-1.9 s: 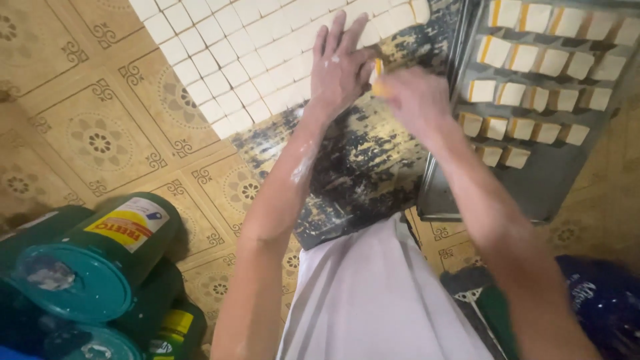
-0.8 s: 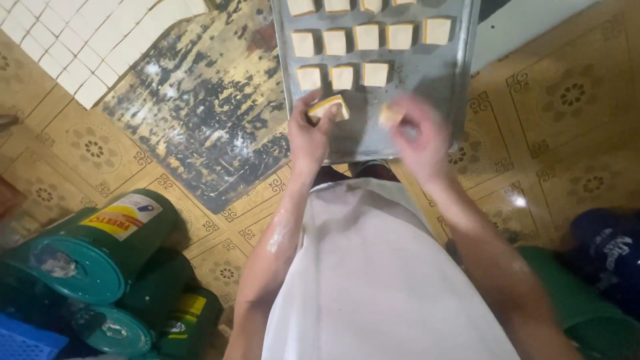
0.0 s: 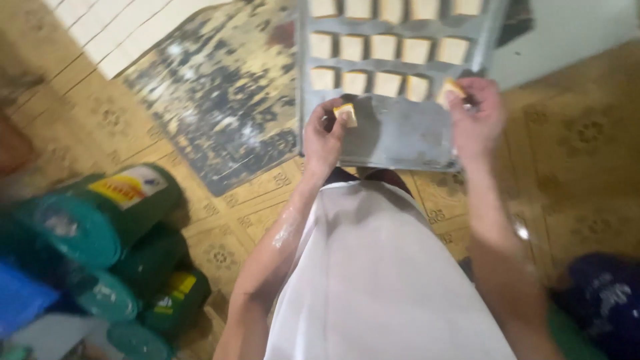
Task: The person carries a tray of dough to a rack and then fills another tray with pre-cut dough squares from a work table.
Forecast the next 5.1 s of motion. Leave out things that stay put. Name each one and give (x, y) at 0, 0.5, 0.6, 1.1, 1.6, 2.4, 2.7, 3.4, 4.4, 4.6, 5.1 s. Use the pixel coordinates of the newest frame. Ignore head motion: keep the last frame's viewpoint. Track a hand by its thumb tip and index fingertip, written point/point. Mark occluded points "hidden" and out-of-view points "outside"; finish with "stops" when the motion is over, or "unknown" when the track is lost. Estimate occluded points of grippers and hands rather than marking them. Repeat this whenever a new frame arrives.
dough square: (346, 114) (323, 105) stops
dough square: hidden hidden hidden (254, 3) (207, 16) (309, 138) (325, 143) (353, 107) stops
dough square: hidden hidden hidden hidden hidden (298, 135) (315, 134) (356, 143) (385, 110) stops
dough square: hidden hidden hidden hidden hidden (285, 130) (303, 133) (339, 141) (416, 112) stops
left hand: (347, 116)/(338, 101) (277, 108)/(260, 89) (246, 99)/(234, 83) (182, 20)/outside (170, 18)/(166, 4) (281, 135)/(282, 116) (319, 143)/(314, 129) (341, 144)/(338, 130) (280, 124)/(279, 108) (195, 92)/(192, 76) (112, 45)/(110, 26)
right hand: (449, 97)/(460, 87) (354, 97)/(353, 88) (285, 85)/(283, 72) outside (163, 25)/(174, 2) (301, 143)/(303, 125) (316, 152)/(312, 142) (344, 154)/(343, 141) (376, 140)/(379, 135) (271, 127)/(269, 121) (177, 45)/(188, 36)

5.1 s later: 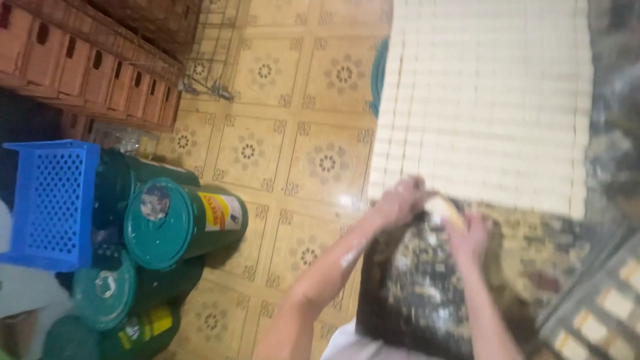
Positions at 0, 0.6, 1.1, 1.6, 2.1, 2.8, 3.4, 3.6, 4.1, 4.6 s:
dough square: (447, 212) (428, 216) (465, 339) outside outside outside outside stops
dough square: hidden hidden (442, 309) outside outside outside outside outside outside outside
dough square: hidden hidden (453, 324) outside outside outside outside outside outside outside
left hand: (425, 208)/(436, 198) (423, 206)/(428, 201) (457, 317)/(456, 314) outside outside outside outside outside outside (427, 267)/(419, 248)
right hand: (446, 223)/(458, 224) (427, 231)/(428, 223) (462, 323)/(464, 307) outside outside outside outside outside outside outside

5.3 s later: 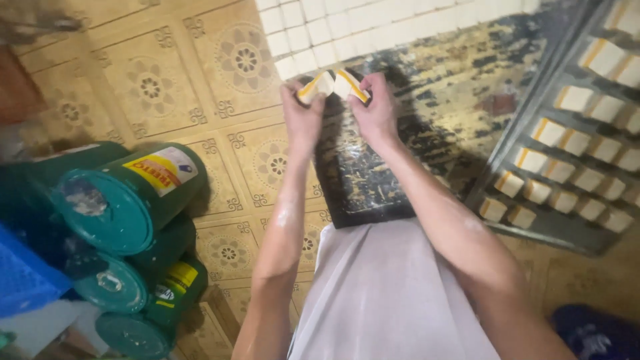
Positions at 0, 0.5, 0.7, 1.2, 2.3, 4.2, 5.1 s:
metal baking tray of dough squares: (580, 130) (580, 130) (580, 130) (580, 130) (580, 130) (634, 201) (205, 249)
dough square: (354, 88) (462, 203) (503, 235) (566, 275) (583, 242) stops
dough square: hidden hidden hidden hidden (549, 237) hidden (236, 357)
dough square: (312, 90) (429, 200) (479, 227) (537, 260) (549, 259) hidden (161, 338)
left hand: (327, 98)/(307, 88) (438, 208)/(442, 177) (485, 240)/(489, 217) (541, 263)/(532, 249) (562, 267)/(554, 246) (514, 266)/(518, 240) (167, 355)/(163, 305)
right hand: (350, 102)/(363, 85) (455, 209)/(460, 189) (491, 238)/(499, 219) (566, 280)/(575, 277) (594, 263)/(606, 262) unknown

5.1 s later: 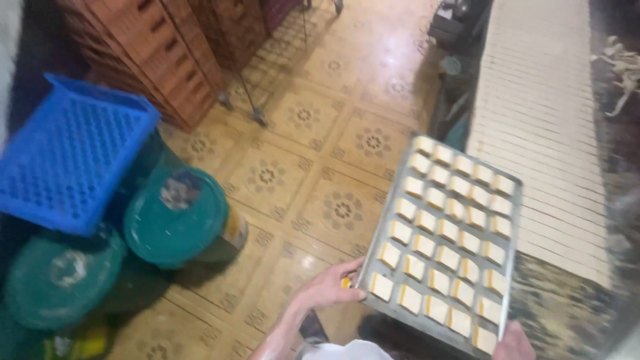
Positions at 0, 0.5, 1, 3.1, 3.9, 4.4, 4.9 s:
metal baking tray of dough squares: (445, 240) (354, 138) (325, 12) outside outside outside hidden
dough square: (346, 283) hidden hidden hidden hidden outside outside
left hand: (363, 295)/(370, 258) (292, 185)/(291, 166) (293, 47)/(277, 39) unknown

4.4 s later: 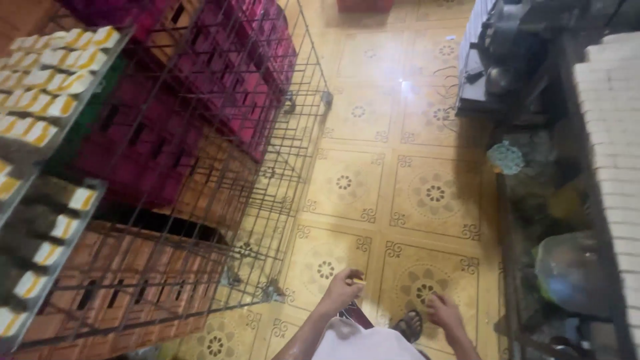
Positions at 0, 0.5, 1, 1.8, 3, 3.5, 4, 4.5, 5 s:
dough square: (355, 282) (392, 221) (422, 247) (469, 288) hidden hidden hidden hidden outside
left hand: (360, 286)/(365, 275) (395, 220)/(391, 212) (331, 184)/(328, 183) (364, 169)/(364, 169) (435, 193)/(440, 198) (440, 258)/(443, 259) outside outside outside
right hand: (430, 298)/(429, 295) (392, 220)/(394, 219) (464, 276)/(473, 281) (479, 282)/(481, 286) outside outside outside outside outside

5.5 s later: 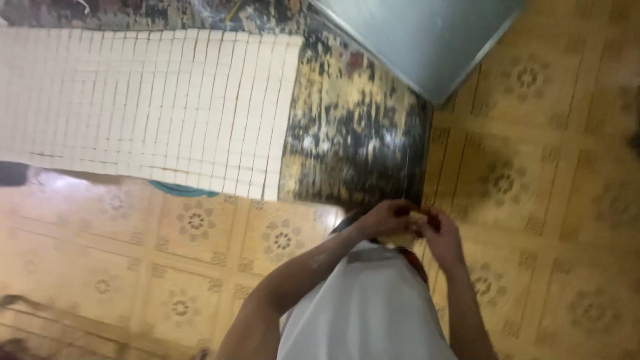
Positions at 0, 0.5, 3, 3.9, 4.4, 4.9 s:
grey metal baking tray: (425, 35) (425, 35) (399, 110) (394, 109) stops
dough square: (419, 217) (352, 56) stops
strip of dough squares: hidden hidden hidden (286, 38) (286, 59) (313, 96)
left hand: (416, 224)/(418, 214) (361, 47)/(348, 45) (332, 183)/(322, 171) (262, 50)/(262, 31) (276, 64)/(276, 44) (299, 79)/(300, 68)
right hand: (415, 223)/(421, 213) (472, 105)/(469, 95) unknown

